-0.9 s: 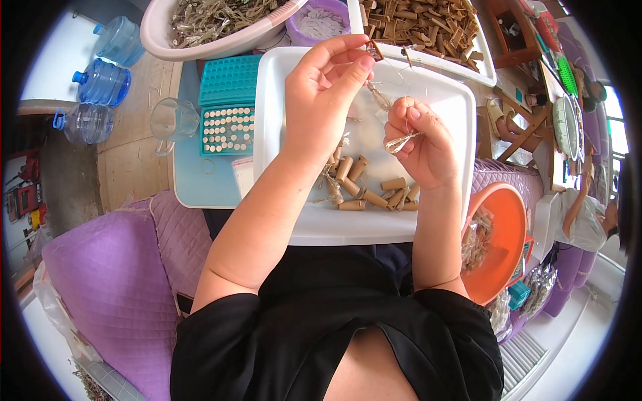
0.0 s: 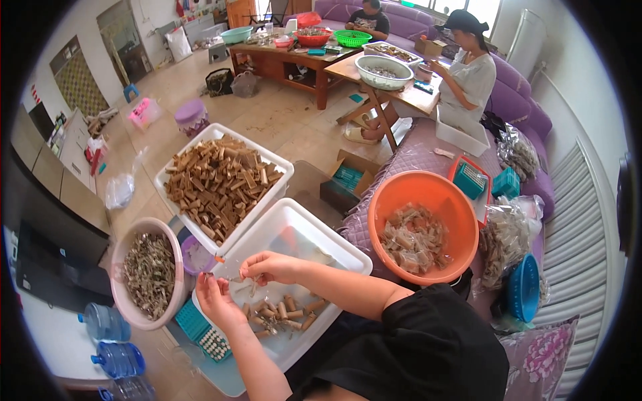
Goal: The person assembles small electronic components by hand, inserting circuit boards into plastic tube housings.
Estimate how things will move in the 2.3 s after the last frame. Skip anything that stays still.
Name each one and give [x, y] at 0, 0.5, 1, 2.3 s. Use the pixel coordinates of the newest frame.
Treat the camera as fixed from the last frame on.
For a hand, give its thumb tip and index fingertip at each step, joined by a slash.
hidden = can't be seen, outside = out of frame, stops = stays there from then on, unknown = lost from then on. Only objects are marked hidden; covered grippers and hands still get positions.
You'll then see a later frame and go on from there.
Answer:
small circuit board with bundled silver wires: [231, 275] [237, 275] [303, 250] [427, 216]
left hand: [210, 280]/[201, 273] [210, 270]/[199, 263] [284, 240]/[269, 224] [351, 240]/[344, 229]
right hand: [244, 273]/[243, 277] [252, 267]/[249, 271] [333, 251]/[330, 258] [446, 202]/[439, 202]

